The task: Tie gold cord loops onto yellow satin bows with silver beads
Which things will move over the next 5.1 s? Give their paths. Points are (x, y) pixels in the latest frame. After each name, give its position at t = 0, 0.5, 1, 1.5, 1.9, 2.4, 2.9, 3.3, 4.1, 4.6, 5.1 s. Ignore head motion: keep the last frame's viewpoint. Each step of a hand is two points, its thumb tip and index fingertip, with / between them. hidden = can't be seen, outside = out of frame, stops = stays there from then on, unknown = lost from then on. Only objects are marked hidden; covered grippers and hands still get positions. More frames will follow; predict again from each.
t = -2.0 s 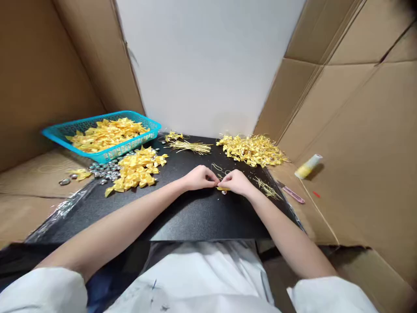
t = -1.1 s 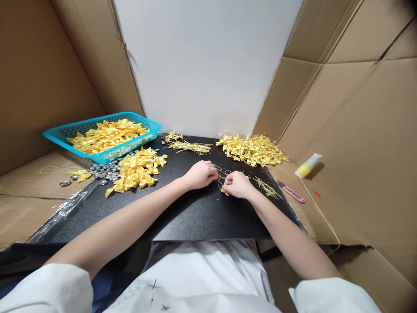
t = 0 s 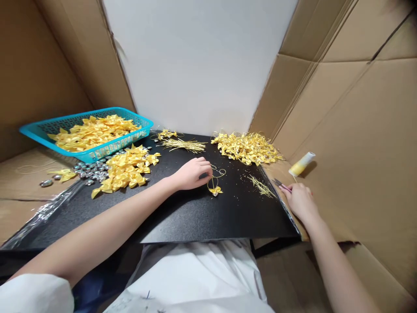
yellow satin bow with gold cord loop and silver bead: (216, 190) (216, 191) (216, 190) (216, 190) (221, 184) (221, 184) (212, 185) (205, 182) (207, 189) stops
pink thread snips: (283, 186) (229, 188) (226, 187) (226, 188) (253, 177) (272, 179) (281, 188) stops
left hand: (210, 177)/(209, 179) (211, 177)/(210, 180) (211, 178)/(210, 180) (211, 178)/(210, 181) (209, 171)/(207, 173) (207, 178)/(202, 180) (203, 174)/(200, 174) (209, 187)/(211, 177) (212, 195)/(208, 183) stops
right hand: (282, 186)/(285, 190) (227, 187)/(231, 192) (223, 186)/(227, 191) (223, 186)/(226, 190) (253, 176)/(254, 181) (266, 177)/(274, 178) (214, 186)/(214, 189) (212, 189)/(210, 192) (209, 190)/(211, 192) (208, 191)/(211, 195) (208, 190)/(213, 195)

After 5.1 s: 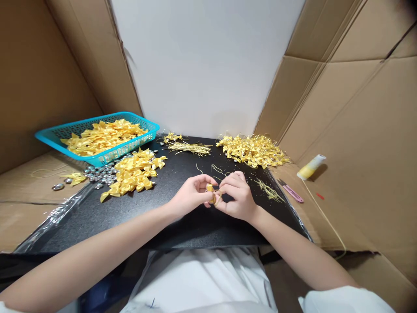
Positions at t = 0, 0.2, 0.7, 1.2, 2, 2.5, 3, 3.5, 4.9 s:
yellow satin bow with gold cord loop and silver bead: (212, 193) (216, 194) (215, 195) (215, 193) (219, 200) (216, 199) stops
left hand: (220, 197)/(216, 186) (222, 195)/(217, 184) (220, 198)/(218, 184) (220, 196)/(218, 184) (214, 196)/(216, 198) (214, 198)/(215, 200) stops

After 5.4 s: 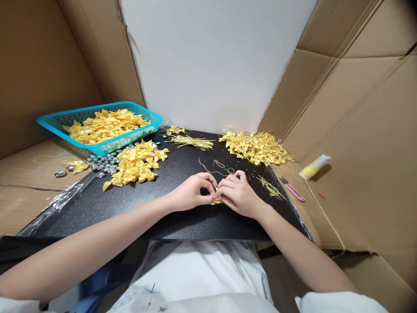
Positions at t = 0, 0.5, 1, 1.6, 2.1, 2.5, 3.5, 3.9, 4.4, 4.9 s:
yellow satin bow with gold cord loop and silver bead: (216, 199) (217, 199) (217, 200) (217, 199) (215, 191) (216, 187) (216, 188) (217, 188) (215, 188) (217, 185)
left hand: (218, 199)/(216, 201) (217, 200)/(213, 202) (215, 202)/(212, 203) (216, 198)/(213, 200) (216, 190)/(210, 192) (215, 189)/(209, 189) (214, 191)/(212, 191) (212, 193)/(213, 195) (216, 186)/(213, 185) (218, 186)/(215, 179)
right hand: (219, 194)/(219, 199) (218, 194)/(218, 197) (217, 195)/(217, 198) (220, 192)/(219, 195) (223, 191)/(221, 190) (217, 190)/(225, 191) (221, 193)/(220, 194) (221, 191)/(220, 195) (222, 189)/(221, 192) (225, 187)/(229, 183)

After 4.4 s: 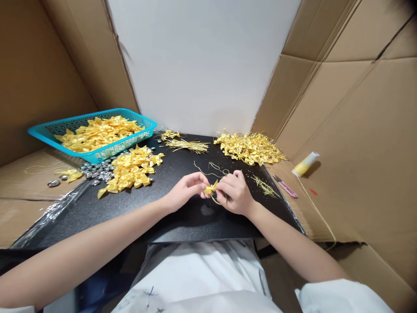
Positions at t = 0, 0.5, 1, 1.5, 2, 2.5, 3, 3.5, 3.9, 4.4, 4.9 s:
yellow satin bow with gold cord loop and silver bead: (210, 190) (212, 186) (212, 187) (209, 189) (209, 191) (210, 189) (214, 193) (216, 197) (218, 200) (219, 205) (219, 206)
pink thread snips: (286, 187) (286, 187) (286, 187) (286, 187) (286, 187) (286, 187) (287, 185) (281, 181) (229, 197) (230, 200) (231, 200)
left hand: (211, 187)/(208, 187) (213, 188)/(210, 181) (213, 192)/(209, 195) (213, 190)/(202, 201) (210, 190)/(201, 204) (207, 191)/(203, 203) (209, 193)/(205, 203) (214, 197)/(211, 210) (215, 200)/(210, 214) (216, 202)/(209, 215) (215, 204)/(208, 216)
right hand: (217, 190)/(216, 193) (220, 188)/(224, 184) (216, 189)/(218, 195) (215, 189)/(218, 197) (215, 191)/(218, 199) (228, 186)/(227, 182) (284, 184)/(288, 190) (281, 185)/(277, 180) (226, 204)/(224, 194) (231, 204)/(230, 199) (231, 203)/(232, 200)

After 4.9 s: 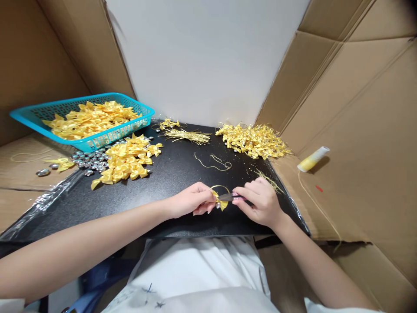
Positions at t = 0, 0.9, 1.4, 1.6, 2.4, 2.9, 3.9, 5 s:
yellow satin bow with gold cord loop and silver bead: (220, 202) (220, 200) (220, 200) (220, 200) (216, 176) (229, 166) (221, 183) (221, 176)
pink thread snips: (233, 197) (234, 197) (233, 196) (232, 196) (240, 165) (258, 160) (249, 166) (235, 187)
left hand: (215, 200)/(208, 212) (214, 199)/(209, 211) (214, 200)/(209, 211) (214, 200)/(209, 212) (216, 179)/(211, 189) (229, 175)/(224, 181) (223, 184)/(222, 180) (221, 180)/(216, 176)
right hand: (233, 199)/(234, 196) (233, 198)/(235, 196) (233, 198)/(235, 196) (233, 197)/(235, 197) (221, 173)/(238, 177) (233, 163)/(249, 168) (226, 176)/(241, 175) (228, 187)/(233, 191)

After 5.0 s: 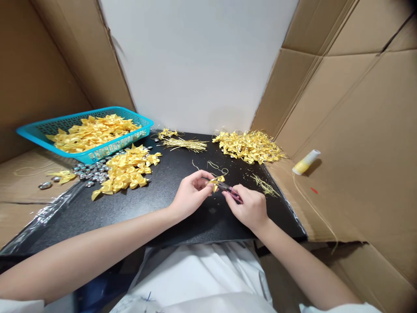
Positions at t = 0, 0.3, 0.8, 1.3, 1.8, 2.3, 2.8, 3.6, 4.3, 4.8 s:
yellow satin bow with gold cord loop and silver bead: (218, 182) (217, 182) (216, 182) (216, 182) (216, 185) (213, 179) (206, 169) (220, 186) (220, 195) (220, 195)
pink thread snips: (231, 192) (230, 192) (230, 191) (228, 192) (228, 195) (238, 180) (265, 186) (238, 185) (233, 188) (235, 200)
left hand: (218, 186)/(214, 182) (218, 186)/(214, 183) (217, 187)/(214, 183) (217, 187)/(214, 184) (216, 190)/(215, 187) (212, 183)/(209, 180) (205, 172)/(200, 169) (216, 191)/(214, 189) (219, 198)/(223, 194) (217, 197)/(223, 195)
right hand: (226, 192)/(231, 196) (225, 192)/(231, 195) (225, 192)/(231, 196) (225, 192)/(232, 198) (224, 194)/(231, 200) (237, 182)/(243, 197) (269, 181)/(248, 189) (237, 191)/(225, 181) (225, 185)/(223, 194) (233, 201)/(233, 204)

